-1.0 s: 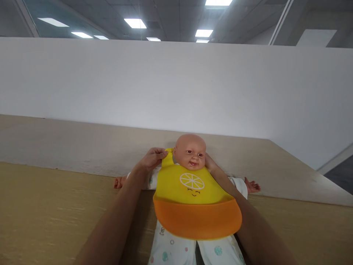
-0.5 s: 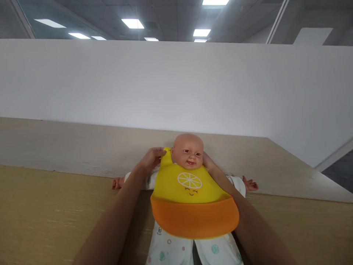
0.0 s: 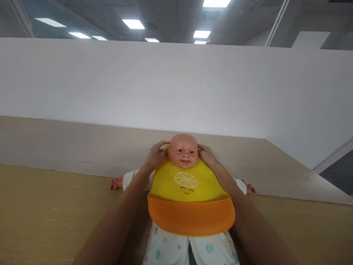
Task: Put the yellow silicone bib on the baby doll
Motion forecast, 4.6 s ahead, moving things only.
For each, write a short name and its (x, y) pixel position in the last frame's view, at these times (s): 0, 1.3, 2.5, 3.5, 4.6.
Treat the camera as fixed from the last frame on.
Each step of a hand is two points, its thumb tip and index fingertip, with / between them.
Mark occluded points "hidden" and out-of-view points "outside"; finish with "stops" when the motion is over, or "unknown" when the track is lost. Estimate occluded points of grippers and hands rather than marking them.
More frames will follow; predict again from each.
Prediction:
yellow silicone bib with orange pocket: (189, 193) (183, 188) (181, 184) (182, 177) (182, 179)
left hand: (168, 152)/(170, 148) (167, 156)/(170, 160) (169, 160)/(168, 159) (166, 161)/(166, 159) (129, 187)/(136, 180)
right hand: (192, 152)/(187, 149) (193, 157)/(188, 158) (198, 164)/(195, 163) (203, 170)/(202, 163) (236, 197)/(225, 187)

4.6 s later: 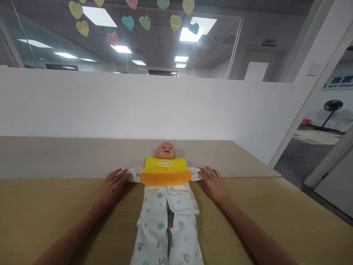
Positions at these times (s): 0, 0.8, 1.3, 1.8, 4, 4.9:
left hand: (125, 181)/(131, 176) (135, 212)/(142, 199) (139, 222)/(142, 207) (137, 219)/(142, 212) unknown
right hand: (204, 180)/(198, 175) (201, 207)/(191, 191) (189, 219)/(188, 196) (191, 215)/(193, 196) (191, 214)/(193, 207) (191, 216)/(193, 208)

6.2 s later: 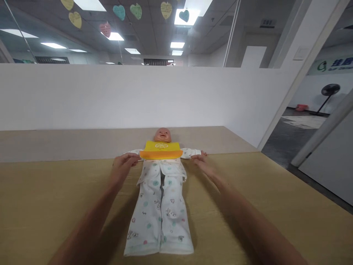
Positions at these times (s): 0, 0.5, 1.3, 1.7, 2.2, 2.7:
yellow silicone bib with orange pocket: (162, 149) (162, 149) (163, 155) (163, 160) (165, 174) (167, 209)
baby doll in white patterned pajamas: (162, 167) (162, 167) (164, 167) (165, 173) (166, 186) (168, 217)
left hand: (137, 157)/(140, 158) (146, 139)/(145, 140) (154, 141)/(156, 137) (154, 146)/(154, 140) (155, 153)/(154, 147) (154, 170)/(157, 165)
right hand: (192, 161)/(191, 159) (180, 138)/(180, 140) (174, 136)/(170, 137) (174, 139)/(172, 139) (177, 147)/(174, 146) (183, 166)/(179, 165)

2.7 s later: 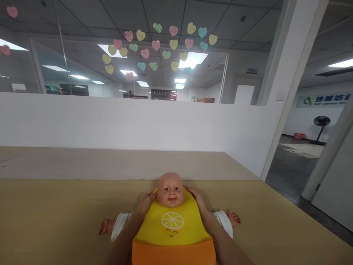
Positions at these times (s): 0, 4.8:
yellow silicone bib with orange pocket: (173, 234) outside
baby doll in white patterned pajamas: (173, 244) outside
left hand: (161, 193)/(163, 187) (156, 208)/(158, 196)
right hand: (188, 190)/(184, 189) (181, 198)/(179, 201)

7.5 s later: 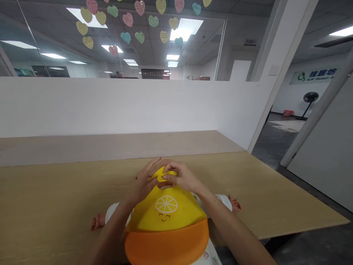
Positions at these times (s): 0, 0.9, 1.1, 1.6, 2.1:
yellow silicone bib with orange pocket: (167, 221) (226, 187) (219, 158) (210, 150) (231, 179)
left hand: (161, 176)/(157, 160) (138, 219)/(141, 220) (142, 223)/(143, 230) (140, 228)/(141, 235) (142, 228)/(141, 236)
right hand: (164, 176)/(167, 175) (217, 124)/(227, 124) (210, 115)/(220, 116) (222, 119)/(225, 119) (257, 172)/(260, 173)

